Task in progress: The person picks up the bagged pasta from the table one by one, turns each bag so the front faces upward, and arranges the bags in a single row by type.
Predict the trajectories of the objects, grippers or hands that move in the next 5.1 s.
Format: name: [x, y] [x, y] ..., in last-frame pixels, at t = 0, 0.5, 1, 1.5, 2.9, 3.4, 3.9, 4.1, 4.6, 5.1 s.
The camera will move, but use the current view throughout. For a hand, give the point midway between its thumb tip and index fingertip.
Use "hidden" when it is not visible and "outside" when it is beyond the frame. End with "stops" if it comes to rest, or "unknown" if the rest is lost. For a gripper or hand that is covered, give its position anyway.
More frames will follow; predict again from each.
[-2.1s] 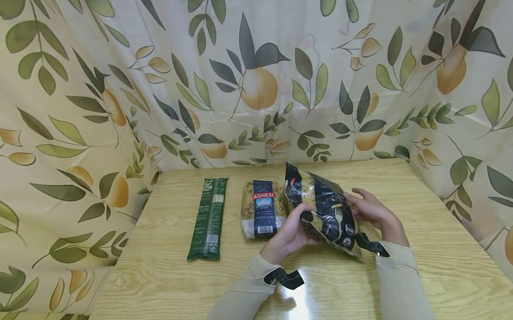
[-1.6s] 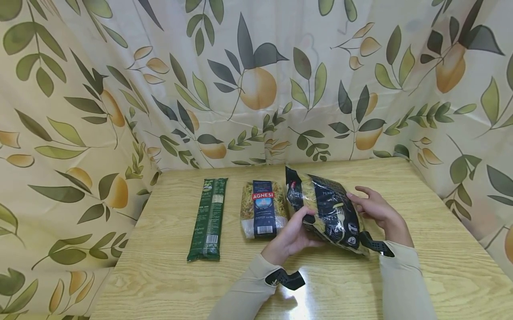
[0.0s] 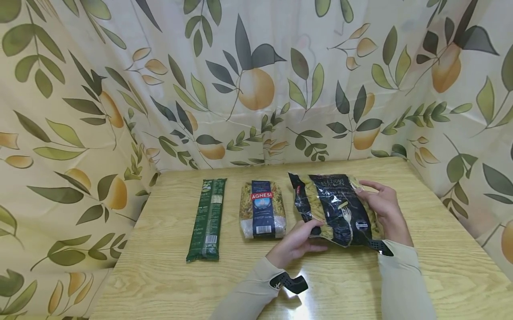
left hand: [335, 224] [337, 230] [338, 232] [334, 233] [275, 191] [230, 174] [199, 174] [192, 173] [191, 176] [197, 188]
right hand: [366, 187] [369, 185] [367, 189] [369, 190] [372, 161] [334, 149] [279, 161] [261, 168] [239, 181] [233, 193]

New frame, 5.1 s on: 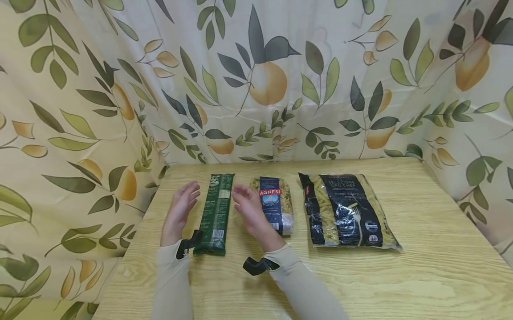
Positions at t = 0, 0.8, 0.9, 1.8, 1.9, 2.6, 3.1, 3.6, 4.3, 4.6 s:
left hand: [205, 183] [215, 194] [215, 195] [222, 196] [222, 195] [223, 194] [225, 194] [225, 195] [230, 202] [231, 201]
right hand: [242, 190] [235, 204] [235, 205] [236, 206] [238, 207] [234, 208] stops

